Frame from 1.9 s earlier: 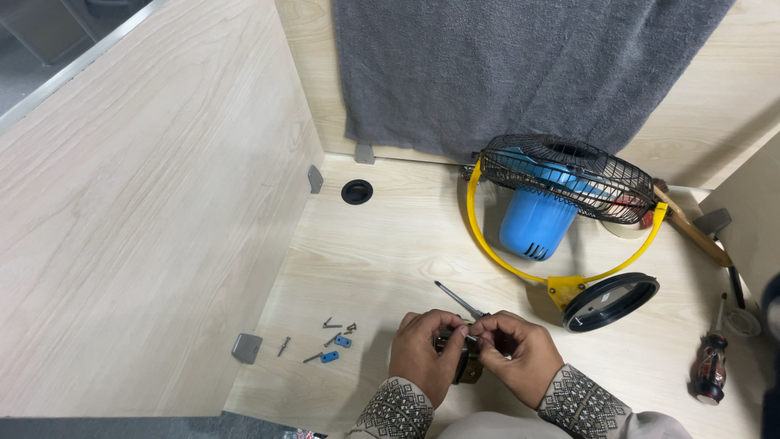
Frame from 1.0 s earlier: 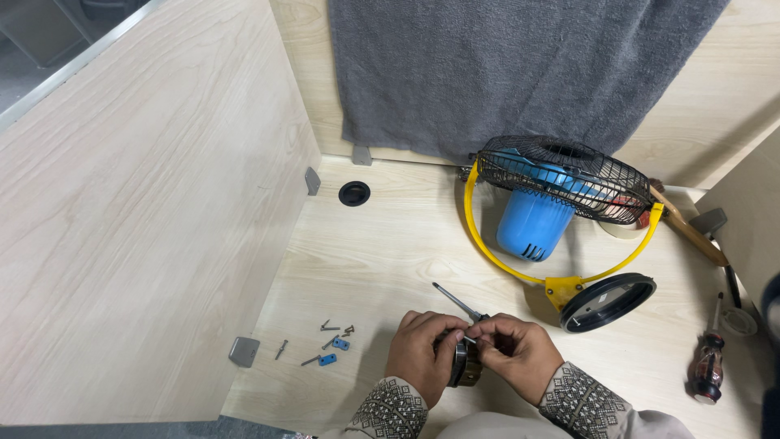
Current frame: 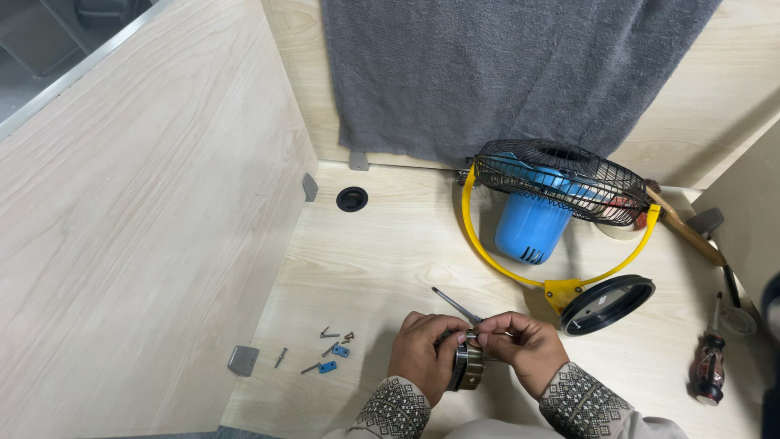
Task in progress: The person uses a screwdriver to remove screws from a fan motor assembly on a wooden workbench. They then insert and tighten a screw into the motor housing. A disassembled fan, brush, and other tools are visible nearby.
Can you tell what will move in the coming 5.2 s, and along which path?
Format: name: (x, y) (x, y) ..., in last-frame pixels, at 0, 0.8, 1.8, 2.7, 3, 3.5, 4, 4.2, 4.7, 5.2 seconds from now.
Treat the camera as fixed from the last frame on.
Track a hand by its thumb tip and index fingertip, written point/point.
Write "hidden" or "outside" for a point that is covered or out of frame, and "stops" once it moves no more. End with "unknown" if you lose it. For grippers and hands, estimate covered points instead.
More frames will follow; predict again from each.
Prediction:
small metal screw with white clip: (472, 334) (471, 334) (471, 333) (474, 299) (487, 266) (502, 261) (502, 253) (504, 245) (504, 256) (501, 256)
left hand: (461, 335)/(463, 330) (460, 335)/(463, 330) (460, 335)/(465, 322) (468, 304)/(473, 291) (478, 268)/(485, 257) (493, 260)/(496, 250) (496, 244)/(497, 237) (496, 237)/(497, 233) (498, 255)/(499, 248) (495, 255)/(498, 251)
right hand: (486, 339)/(481, 331) (484, 336)/(479, 329) (483, 334)/(475, 330) (487, 295)/(480, 296) (505, 268)/(497, 261) (516, 261)/(508, 278) (520, 254)/(510, 257) (521, 248)/(511, 252) (517, 260)/(512, 257) (512, 263)/(507, 272)

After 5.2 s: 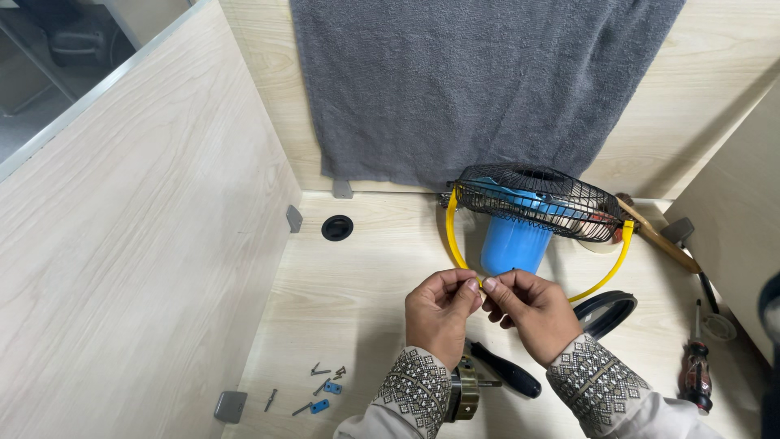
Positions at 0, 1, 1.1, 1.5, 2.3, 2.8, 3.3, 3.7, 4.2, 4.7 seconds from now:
small metal screw with white clip: (480, 282) (488, 280) (488, 280) (488, 290) (484, 299) (487, 314) (491, 329) (488, 340) (486, 351) (508, 351)
left hand: (474, 281)/(477, 277) (481, 275)/(478, 270) (479, 276)/(478, 277) (483, 287)/(484, 299) (478, 301)/(479, 303) (480, 314)/(481, 316) (483, 328)/(485, 328) (478, 336)/(483, 333) (477, 350)/(481, 347) (499, 350)/(503, 347)
right hand: (491, 287)/(487, 297) (497, 281)/(492, 280) (498, 278)/(492, 281) (495, 283)/(491, 293) (495, 294)/(491, 314) (499, 318)/(495, 323) (506, 331)/(501, 333) (498, 339)/(495, 351) (498, 348)/(493, 363) (517, 348)/(510, 364)

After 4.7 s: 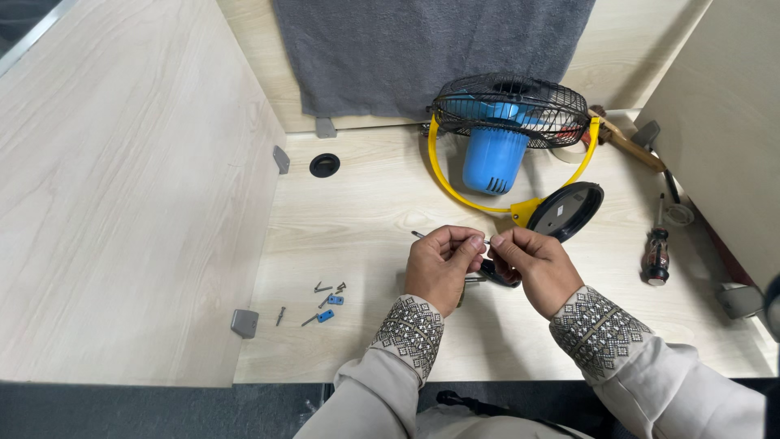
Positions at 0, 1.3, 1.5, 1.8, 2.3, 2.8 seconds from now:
small metal screw with white clip: (487, 241) (479, 256) (483, 256) (483, 251) stops
right hand: (496, 238)/(490, 255) (492, 259)/(489, 262) stops

